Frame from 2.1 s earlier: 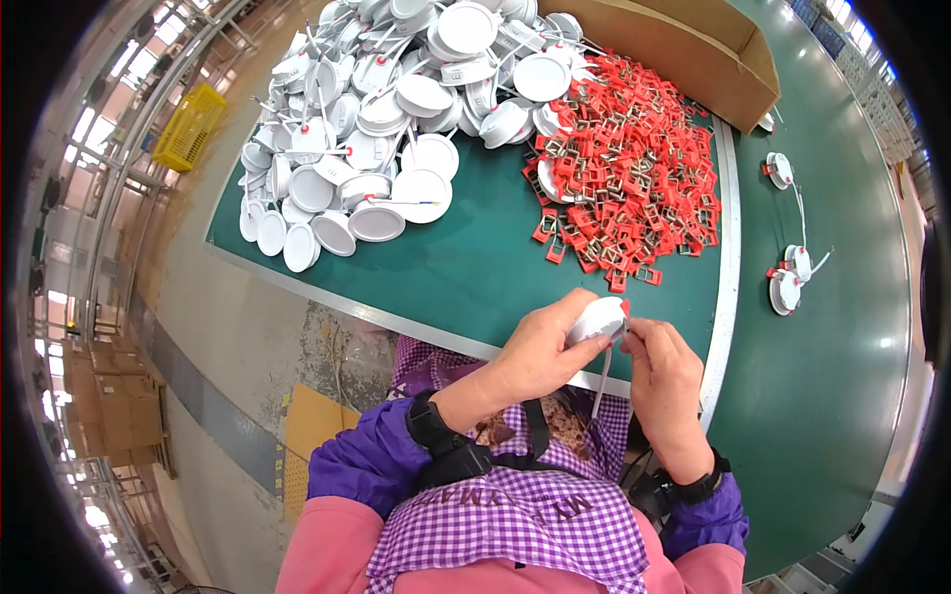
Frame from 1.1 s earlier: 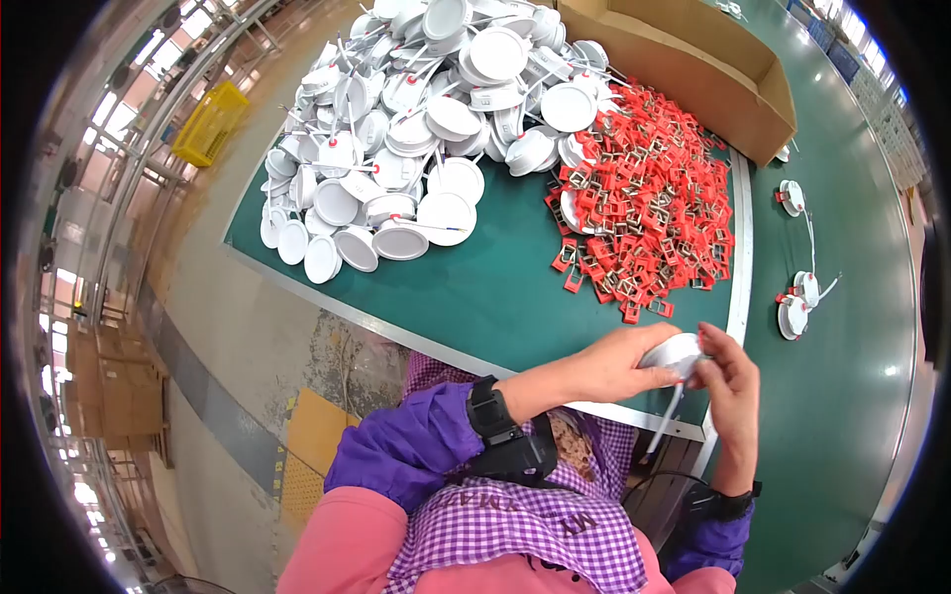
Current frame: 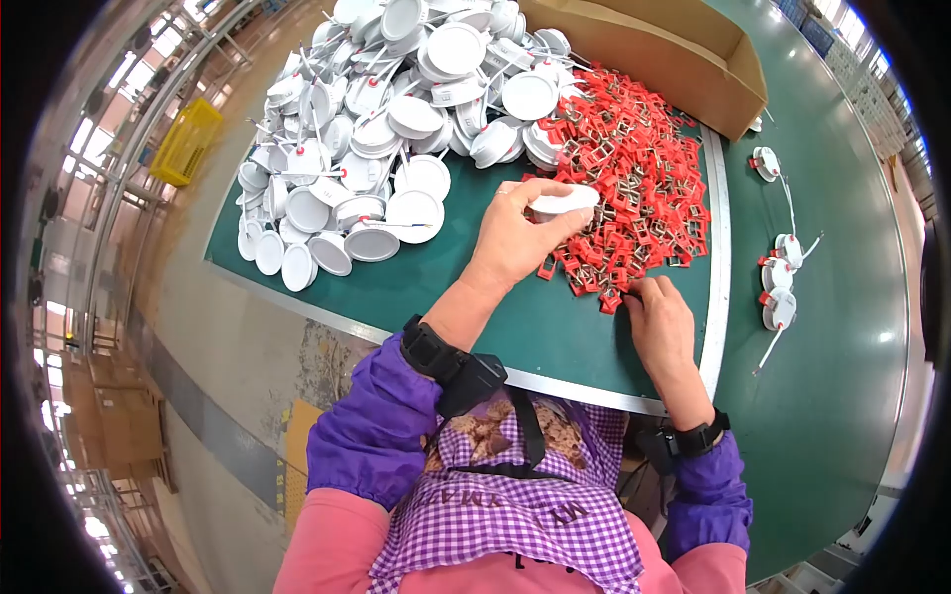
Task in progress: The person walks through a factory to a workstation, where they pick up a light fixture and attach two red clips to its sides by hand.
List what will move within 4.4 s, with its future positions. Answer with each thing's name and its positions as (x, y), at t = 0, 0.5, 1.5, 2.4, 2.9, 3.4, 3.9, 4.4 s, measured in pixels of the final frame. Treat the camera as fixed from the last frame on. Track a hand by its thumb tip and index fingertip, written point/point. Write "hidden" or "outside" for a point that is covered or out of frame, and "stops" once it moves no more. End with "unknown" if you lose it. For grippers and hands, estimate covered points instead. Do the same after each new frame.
white round light fixture: (565, 199) (496, 158) (588, 306) (603, 306) (580, 376) (517, 343) (520, 320) (547, 314)
red spring clip: (636, 290) (633, 292) (624, 300) (640, 289) (622, 358) (528, 310) hidden hidden
left hand: (581, 219)/(562, 185) (470, 152)/(493, 154) (593, 321)/(591, 301) (610, 328)/(607, 303) (581, 404)/(590, 367) (532, 348)/(530, 302) (505, 315)/(501, 277) (537, 311)/(541, 287)
right hand: (631, 299)/(639, 291) (640, 321)/(651, 317) (634, 329)/(634, 315) (646, 324)/(650, 309) (610, 383)/(621, 340) (599, 302)/(608, 288) (625, 313)/(633, 308) (626, 319)/(625, 315)

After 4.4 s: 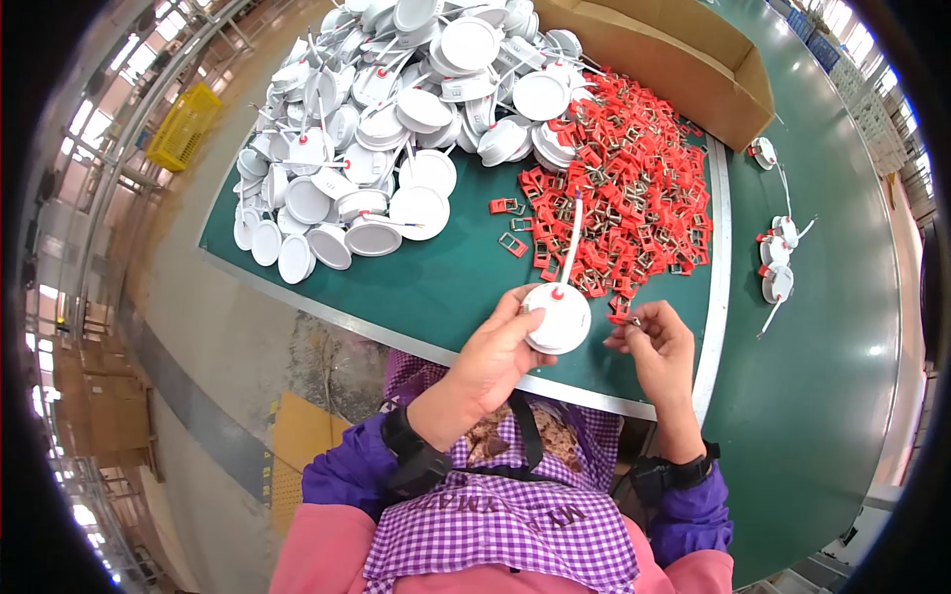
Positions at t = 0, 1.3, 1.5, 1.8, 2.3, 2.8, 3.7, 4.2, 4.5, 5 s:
white round light fixture: (556, 318) (576, 328) (573, 341) (711, 303) (757, 332) (755, 329) (734, 318) stops
white round light fixture: (373, 236) (373, 236) (373, 236) (373, 236) (373, 236) (373, 236) (373, 236) (428, 292) (426, 313) (497, 337)
white round light fixture: (419, 212) (419, 212) (419, 212) (419, 212) (419, 212) (419, 212) (502, 252) (491, 258) stops
red spring clip: hidden (538, 330) (536, 344) (684, 290) (739, 326) (738, 321) (717, 310) stops
red spring clip: (621, 318) (621, 337) (632, 348) hidden hidden hidden hidden hidden hidden hidden
red spring clip: hidden hidden hidden hidden hidden hidden hidden (550, 272) (568, 281) (605, 300)
left hand: (543, 313)/(546, 289) (581, 350)/(580, 316) (594, 362)/(596, 326) (510, 294)/(506, 243) (420, 174)/(367, 100) (438, 154)/(411, 104) (508, 268)/(495, 189) (429, 304)/(420, 278) (421, 309)/(422, 283) (486, 346)/(506, 311)
right hand: (629, 324)/(628, 321) (612, 347)/(627, 308) (620, 353)/(628, 318) (732, 319)/(732, 305) (776, 339)/(788, 330) (762, 322)/(772, 306) (558, 316)/(557, 299) (562, 296)/(561, 279) (559, 307)/(562, 304) (597, 311)/(600, 307)

